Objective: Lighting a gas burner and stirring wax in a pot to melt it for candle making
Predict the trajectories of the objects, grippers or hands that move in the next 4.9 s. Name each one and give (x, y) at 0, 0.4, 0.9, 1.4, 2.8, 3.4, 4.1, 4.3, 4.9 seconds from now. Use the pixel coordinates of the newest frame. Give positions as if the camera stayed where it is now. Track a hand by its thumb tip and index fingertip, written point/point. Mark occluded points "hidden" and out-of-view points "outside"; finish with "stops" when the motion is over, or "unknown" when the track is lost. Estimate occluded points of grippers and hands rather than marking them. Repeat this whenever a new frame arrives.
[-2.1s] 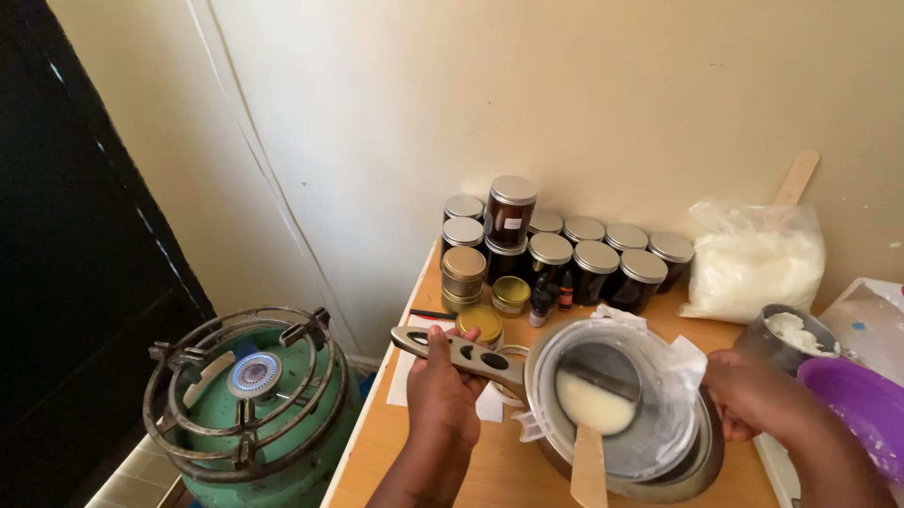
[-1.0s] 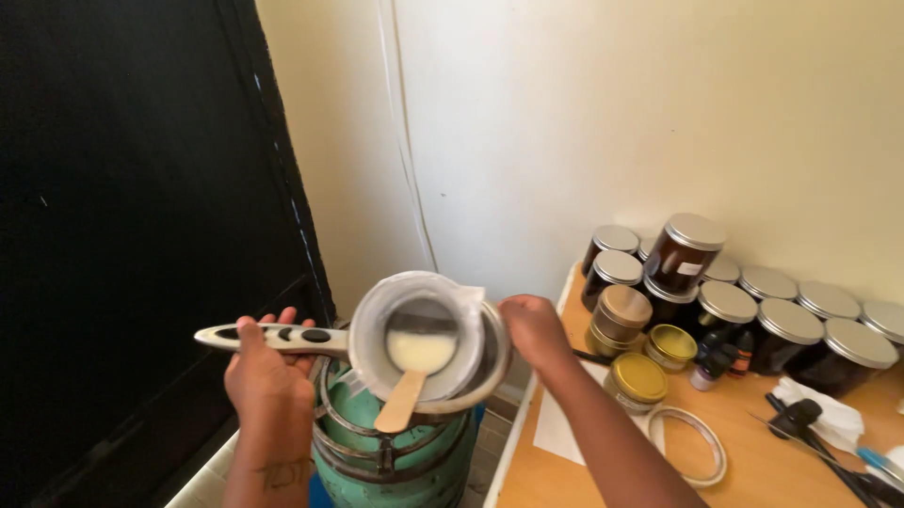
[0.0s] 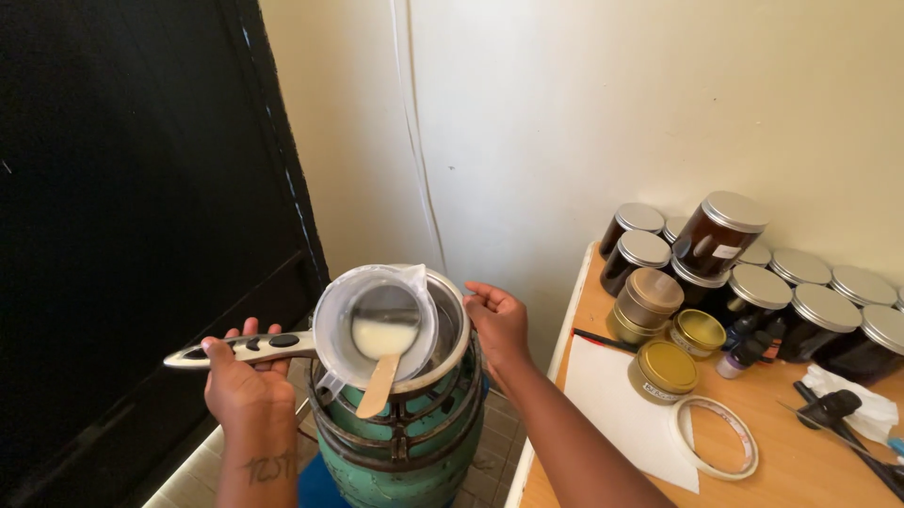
clear plastic measuring jug: (376, 326) (375, 323) (370, 320) (373, 318) (379, 314) (391, 310) stops
wooden stirring stick: (379, 385) (378, 379) (372, 375) (378, 376) (386, 367) (405, 348) (431, 330) (423, 317) (413, 300)
left hand: (207, 339)/(230, 336) (209, 342)/(232, 339) (211, 344)/(233, 338) (206, 351)/(231, 343) (327, 396)/(298, 376) (372, 388)/(346, 358) (373, 374)/(355, 351) (368, 376)/(354, 348) (355, 375)/(348, 349)
right hand: (466, 298)/(466, 283) (461, 301)/(461, 287) (459, 301)/(460, 283) (460, 299)/(460, 280) (488, 303)/(475, 292) (413, 366)/(406, 356) (458, 332)/(452, 322) (456, 296)/(452, 296) (429, 315)/(421, 299)

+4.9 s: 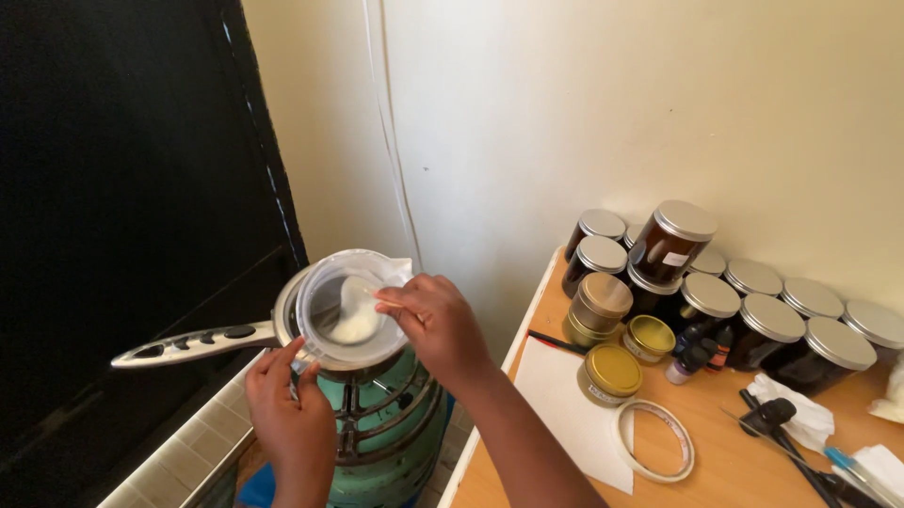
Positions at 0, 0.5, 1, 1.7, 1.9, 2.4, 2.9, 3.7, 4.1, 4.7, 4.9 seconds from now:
wooden stirring stick: (373, 295) (359, 317) (383, 290) (384, 283) (362, 302) (385, 288) (386, 290) (375, 299) (366, 306) stops
left hand: (309, 369)/(303, 342) (311, 369)/(306, 341) (311, 371)/(306, 341) (314, 375)/(306, 348) (314, 376)/(308, 348) (311, 369)/(307, 342) (308, 343)/(294, 322) (310, 334)/(301, 313) (302, 343)/(291, 323) (305, 350)/(298, 326) (303, 352)/(296, 327)
right hand: (381, 310)/(374, 293) (383, 303)/(373, 307) (392, 301)/(381, 286) (406, 286)/(396, 274) (387, 298)/(377, 291) (397, 299)/(385, 282) (403, 289)/(391, 278) (392, 302)/(385, 297) (376, 313)/(371, 310) (384, 312)/(385, 322) (384, 312)/(380, 319)

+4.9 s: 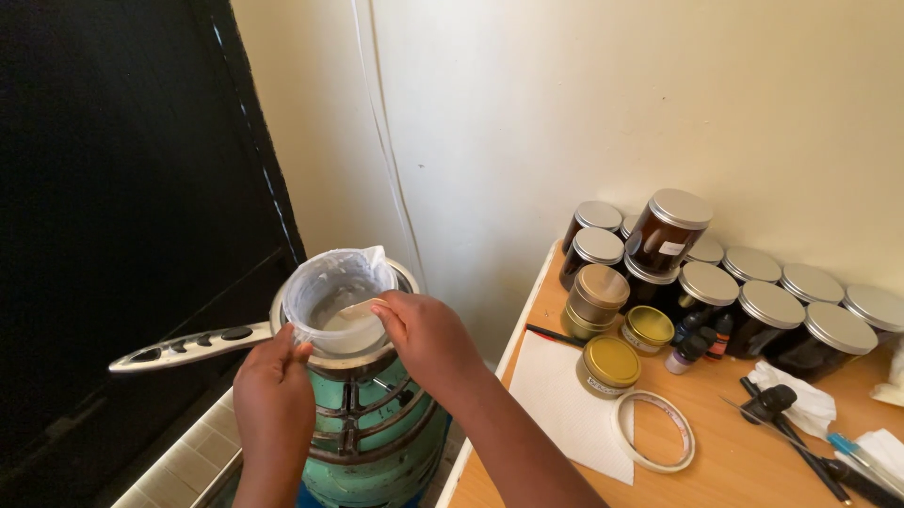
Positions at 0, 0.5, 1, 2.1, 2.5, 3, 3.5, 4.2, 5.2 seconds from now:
left hand: (300, 351)/(292, 326) (300, 352)/(293, 324) (304, 356)/(297, 323) (308, 371)/(308, 338) stops
right hand: (377, 308)/(375, 316) (383, 308)/(401, 330) (387, 306)/(398, 325) (377, 308)/(366, 296) (380, 307)/(375, 297) (376, 307)/(363, 293) (363, 311)/(352, 299) (377, 304)/(363, 288) (374, 308)/(383, 325)

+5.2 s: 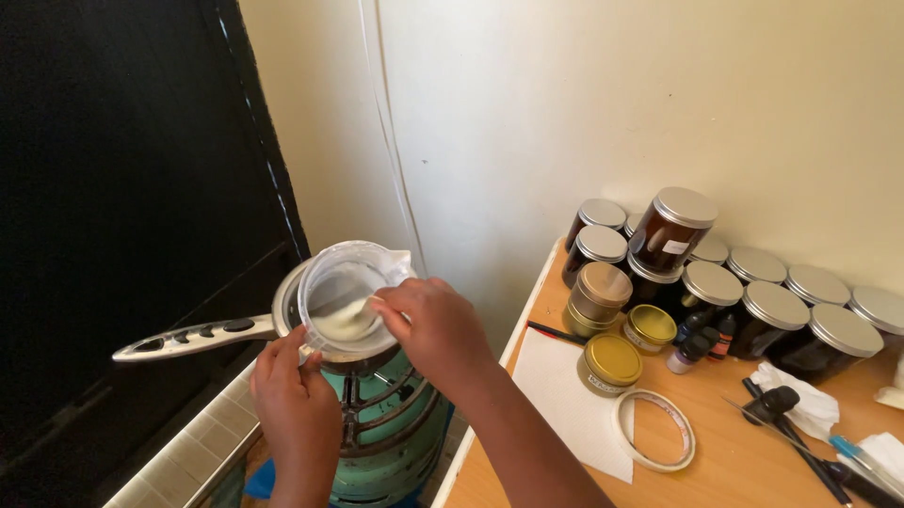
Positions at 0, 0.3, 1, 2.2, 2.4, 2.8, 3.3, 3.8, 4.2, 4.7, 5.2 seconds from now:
wooden stirring stick: (366, 306) (361, 318) (351, 318) (361, 311) (359, 306) (348, 315) (369, 293) (383, 292) (386, 302) stops
left hand: (304, 368)/(306, 330) (303, 368)/(304, 330) (310, 360)/(306, 330) (306, 366)/(305, 331) (308, 363)/(305, 331) (309, 364)/(305, 331) (310, 360)/(300, 327) (306, 359)/(291, 332) (322, 344)/(303, 317) (333, 333)/(308, 305) (329, 343)/(282, 340)
right hand: (376, 303)/(384, 320) (370, 313)/(370, 318) (364, 309)/(367, 327) (372, 312)/(373, 306) (363, 314)/(360, 312) (362, 313)/(365, 324) (387, 288)/(401, 313) (404, 279)/(399, 278) (408, 285)/(417, 297) (413, 288)/(419, 291) (420, 273)/(421, 281)

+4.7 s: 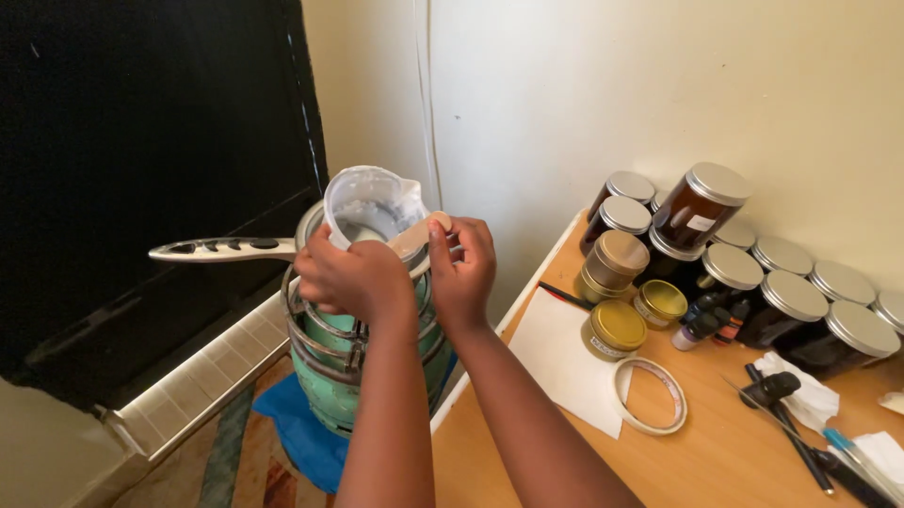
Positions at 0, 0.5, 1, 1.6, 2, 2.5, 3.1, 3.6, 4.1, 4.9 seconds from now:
clear plastic measuring jug: (373, 214) (373, 220) (374, 225) (370, 230) (368, 221) (392, 222) (397, 216) (395, 216) (391, 220) (389, 220)
wooden stirring stick: (417, 234) (410, 232) (402, 238) (407, 237) (405, 238) (414, 244) (412, 253) (417, 244) (422, 233) (416, 234)
left hand: (352, 260)/(331, 231) (347, 266)/(304, 256) (346, 271)/(330, 296) (345, 262)/(334, 284) (351, 263)/(333, 263) (352, 239)/(349, 244) (364, 237)/(362, 243) (364, 238)/(361, 242) (364, 255)/(354, 246) (366, 260)/(344, 249)
right hand: (432, 224)/(438, 228) (442, 211)/(441, 219) (425, 222)/(429, 231) (426, 223)/(431, 232) (429, 222)/(433, 232) (438, 224)/(430, 222) (431, 234)/(432, 230) (434, 237)/(438, 228) (456, 230)/(453, 217) (415, 239)/(407, 225)

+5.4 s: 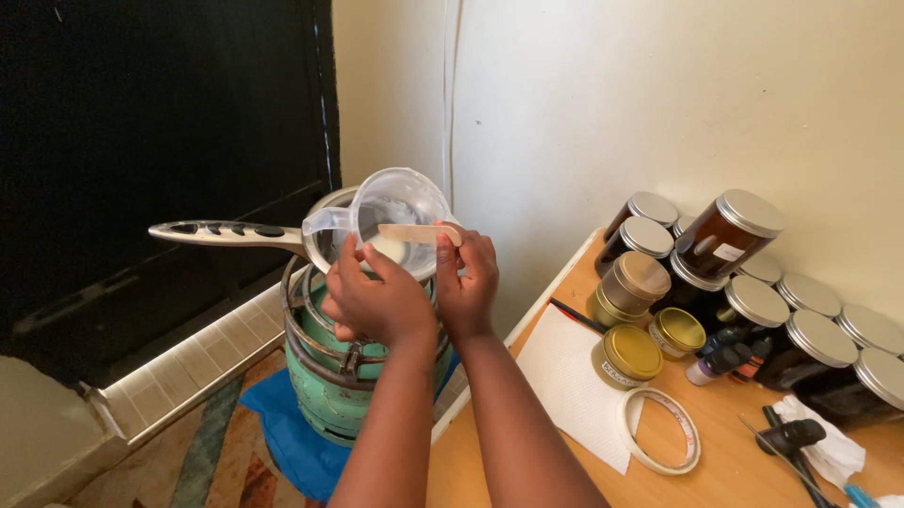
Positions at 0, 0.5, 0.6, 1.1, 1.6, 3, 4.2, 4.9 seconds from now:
clear plastic measuring jug: (401, 220) (404, 220) (408, 219) (410, 217) (410, 215) (407, 216) (392, 217) (381, 224)
wooden stirring stick: (418, 233) (423, 243) (430, 241) (440, 250) (446, 251) (451, 244) (437, 238) (423, 245)
left hand: (366, 251)/(351, 239) (363, 234)/(344, 223) (371, 233)/(351, 223) (378, 237)/(360, 223) (385, 240)/(365, 221) (366, 233)/(348, 226) (343, 230)/(351, 259) (325, 258)/(338, 274)
right hand: (440, 238)/(437, 223) (447, 235)/(442, 231) (454, 235)/(446, 227) (467, 231)/(474, 218) (468, 230)/(475, 219) (453, 237)/(482, 217) (467, 238)/(465, 215) (437, 243)/(432, 233)

